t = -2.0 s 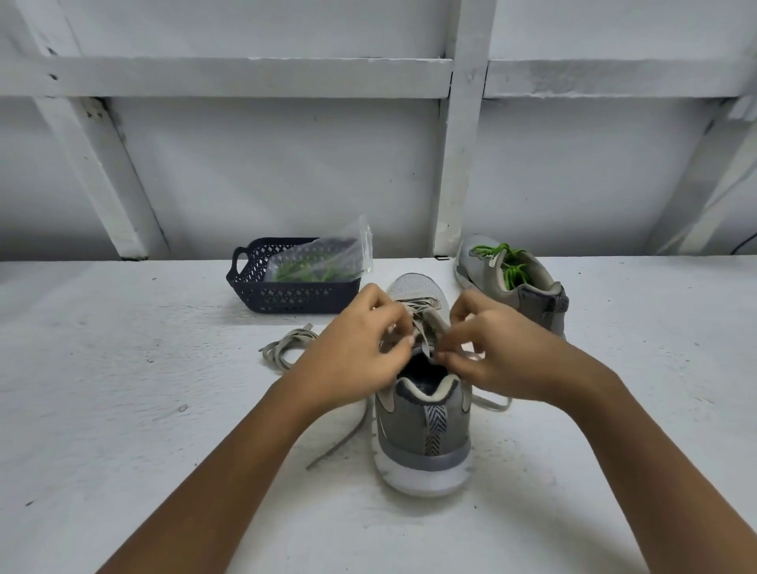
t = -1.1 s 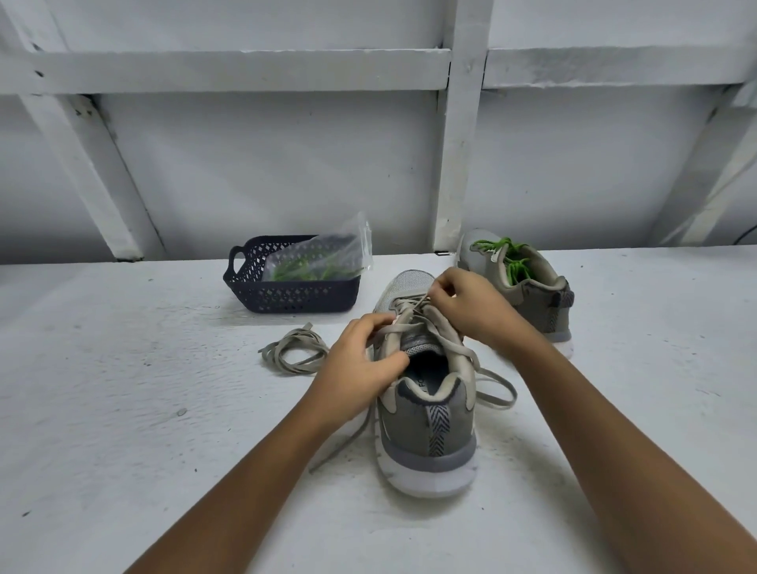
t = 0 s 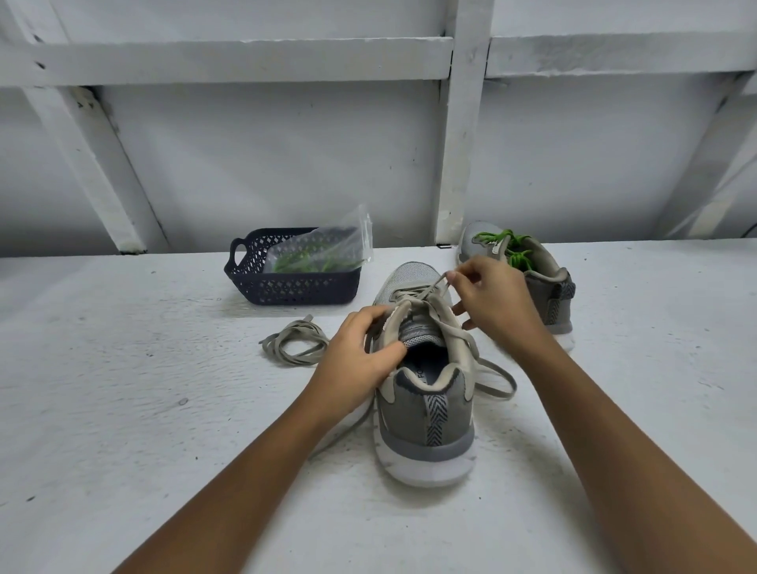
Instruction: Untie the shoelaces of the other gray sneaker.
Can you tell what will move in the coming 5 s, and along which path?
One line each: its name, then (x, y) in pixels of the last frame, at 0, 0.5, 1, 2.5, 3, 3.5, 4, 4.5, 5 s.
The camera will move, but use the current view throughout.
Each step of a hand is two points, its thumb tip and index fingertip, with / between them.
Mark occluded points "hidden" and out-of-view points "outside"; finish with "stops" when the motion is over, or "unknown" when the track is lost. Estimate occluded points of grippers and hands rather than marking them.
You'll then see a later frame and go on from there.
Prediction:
gray shoelace: (432, 299) (437, 297) (438, 293) (440, 303) (428, 300) (427, 301) (418, 294) (410, 295) (409, 300)
left hand: (398, 344)/(402, 308) (404, 346)/(407, 306) (403, 345)/(404, 306) (403, 346)/(405, 306) (400, 309)/(412, 295) (411, 302)/(411, 303) (417, 260)/(417, 268) (382, 273)/(390, 276) (374, 262)/(386, 261)
right hand: (449, 266)/(450, 282) (465, 255)/(461, 271) (475, 244)/(470, 265) (496, 239)/(492, 261) (436, 297)/(441, 308) (440, 303)/(443, 312) stops

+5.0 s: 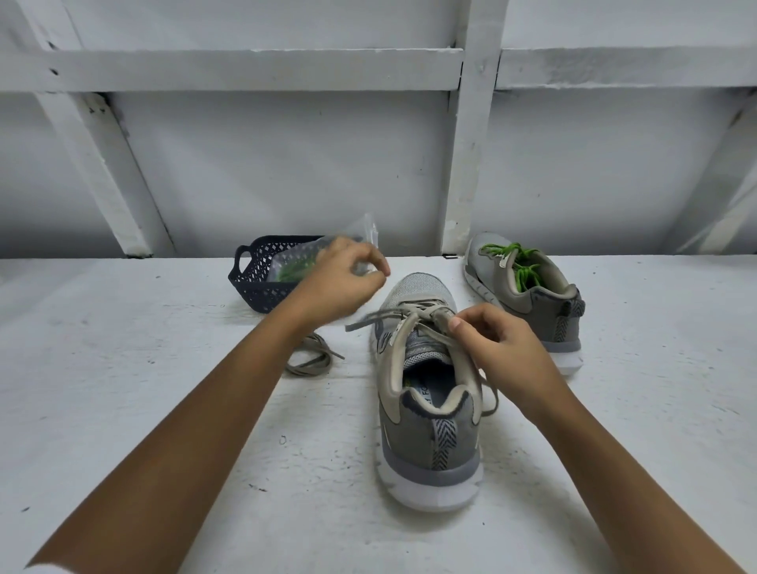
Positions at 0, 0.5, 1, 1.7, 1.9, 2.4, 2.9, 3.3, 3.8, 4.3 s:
gray shoelace: (414, 314) (402, 311) (404, 313) (406, 312) (417, 311) (423, 310) (430, 314) (428, 314) (430, 312) (430, 306)
left hand: (379, 274)/(392, 274) (322, 265)/(331, 272) (351, 279)/(356, 285) (332, 262)/(349, 280) (366, 287)/(378, 292) (412, 298)/(407, 307) (424, 353)/(410, 303) (411, 353)/(403, 317) stops
right hand: (448, 317)/(447, 329) (450, 317)/(447, 327) (450, 316)/(447, 326) (448, 312)/(446, 327) (460, 305)/(451, 301) (434, 301)/(437, 308) (443, 292)/(439, 301) (435, 303)/(433, 319) (436, 303)/(442, 320) (435, 285)/(441, 315)

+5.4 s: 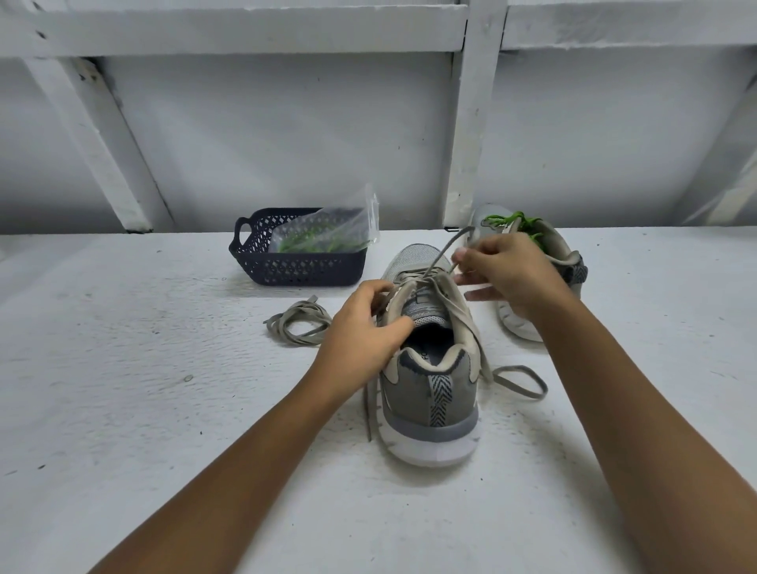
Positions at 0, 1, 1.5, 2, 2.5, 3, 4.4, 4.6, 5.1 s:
gray shoelace: (436, 269) (452, 273) (453, 271) (443, 278) (438, 279) (428, 281) (415, 277) (408, 271) (419, 282)
left hand: (415, 319)/(403, 286) (406, 317)/(397, 274) (412, 315)/(398, 275) (404, 316)/(395, 273) (405, 279)/(414, 292) (415, 282)/(415, 283) (369, 236)/(387, 241) (356, 224)/(366, 227) (400, 281)/(402, 286)
right hand: (457, 248)/(451, 262) (495, 221)/(489, 234) (468, 239)/(465, 247) (444, 268)/(448, 279) (458, 249)/(459, 298) (446, 284)/(444, 293) stops

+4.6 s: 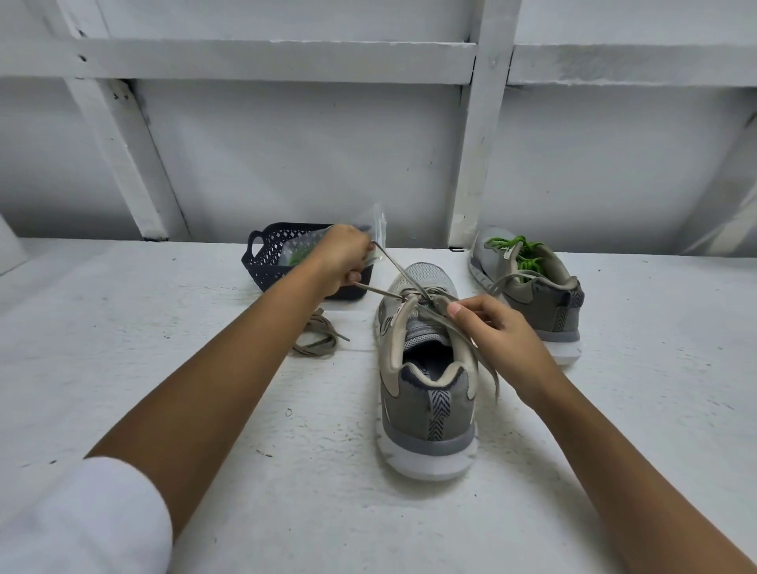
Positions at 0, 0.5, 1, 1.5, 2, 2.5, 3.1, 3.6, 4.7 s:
gray shoelace: (412, 289) (422, 300) (404, 297) (400, 296) (386, 303) (424, 292) (428, 308) (427, 303) (432, 295)
left hand: (363, 242)/(373, 245) (404, 298)/(405, 303) (334, 246)/(338, 234) (364, 260)/(372, 264) (354, 242)/(368, 264) (401, 278)/(400, 292) (430, 329)/(420, 304) (412, 339)/(409, 303) (408, 332)/(409, 298)
right hand: (449, 303)/(444, 311) (448, 304)/(442, 311) (448, 302)/(443, 311) (448, 302)/(443, 311) (461, 290)/(451, 289) (444, 271)/(452, 291) (458, 271)/(439, 286) (439, 287)/(432, 293) (440, 290)/(448, 304)

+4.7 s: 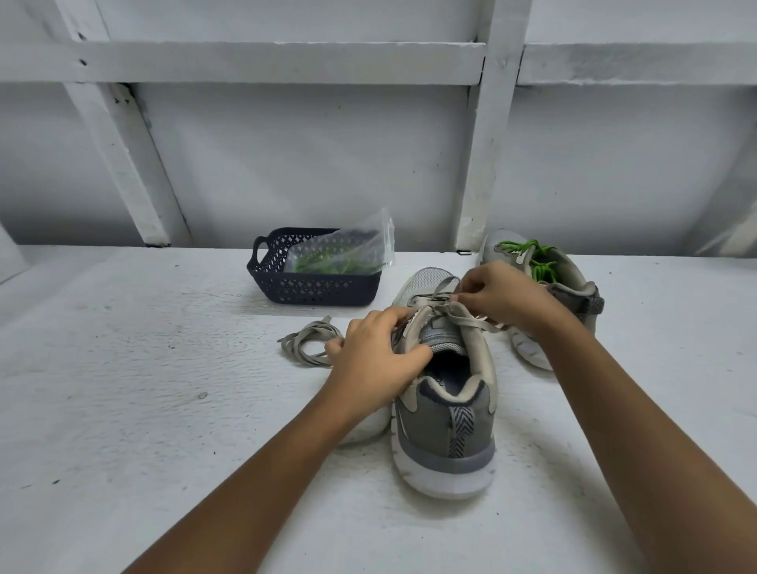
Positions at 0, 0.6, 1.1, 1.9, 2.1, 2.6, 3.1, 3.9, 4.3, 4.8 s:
gray shoelace: (445, 302) (449, 297) (453, 296) (458, 296) (461, 291) (461, 298) (450, 303) (439, 305) (442, 304) (438, 293)
left hand: (425, 343)/(422, 306) (425, 344)/(423, 307) (427, 346)/(424, 309) (428, 347)/(424, 311) (427, 347)/(423, 312) (427, 346)/(423, 311) (428, 346)/(425, 311) (409, 310)/(422, 309) (429, 303)/(435, 306) (428, 275)/(437, 278)
right hand: (453, 297)/(461, 311) (466, 279)/(460, 291) (469, 280)/(466, 295) (481, 269)/(480, 282) (499, 248)/(482, 248) (495, 255)/(485, 265) (454, 294)/(463, 312) (456, 288)/(454, 303) (458, 293)/(456, 308) (452, 297)/(452, 312)

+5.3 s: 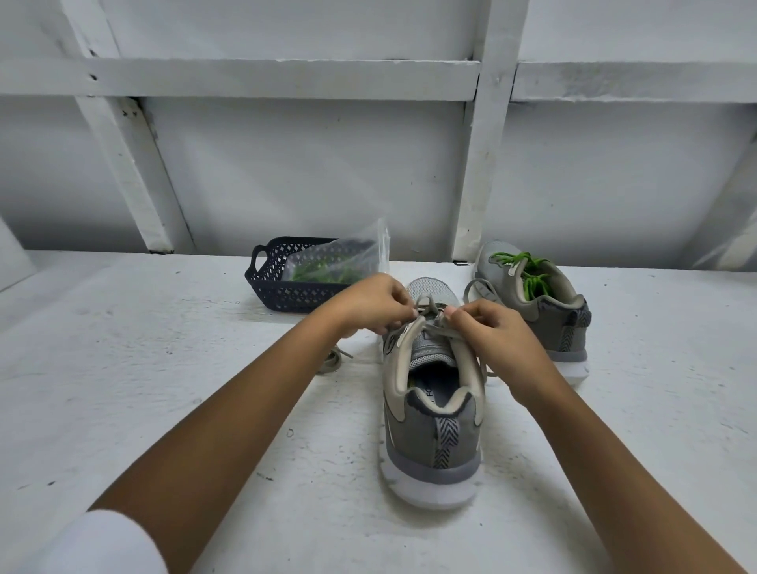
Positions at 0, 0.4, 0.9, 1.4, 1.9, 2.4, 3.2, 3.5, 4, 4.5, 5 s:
gray shoelace: (429, 311) (423, 302) (429, 311) (413, 309) (424, 316) (417, 315) (414, 314) (406, 311) (378, 322) (427, 309) (429, 313)
left hand: (412, 314)/(416, 318) (392, 280)/(405, 277) (401, 296)/(415, 300) (353, 256)/(353, 259) (408, 307)/(406, 311) (388, 291)/(395, 274) (393, 296)/(397, 283) (379, 290)/(387, 292) (325, 277)/(332, 301) (404, 311)/(409, 306) (428, 313)/(419, 314)
right hand: (446, 305)/(444, 318) (446, 303)/(446, 320) (446, 303)/(445, 321) (446, 304)/(446, 322) (438, 306)/(441, 320) (435, 320)/(441, 322) (435, 318)/(440, 325) (436, 318)/(440, 324) (453, 298)/(451, 316) (457, 295)/(459, 308) (438, 307)/(437, 327)

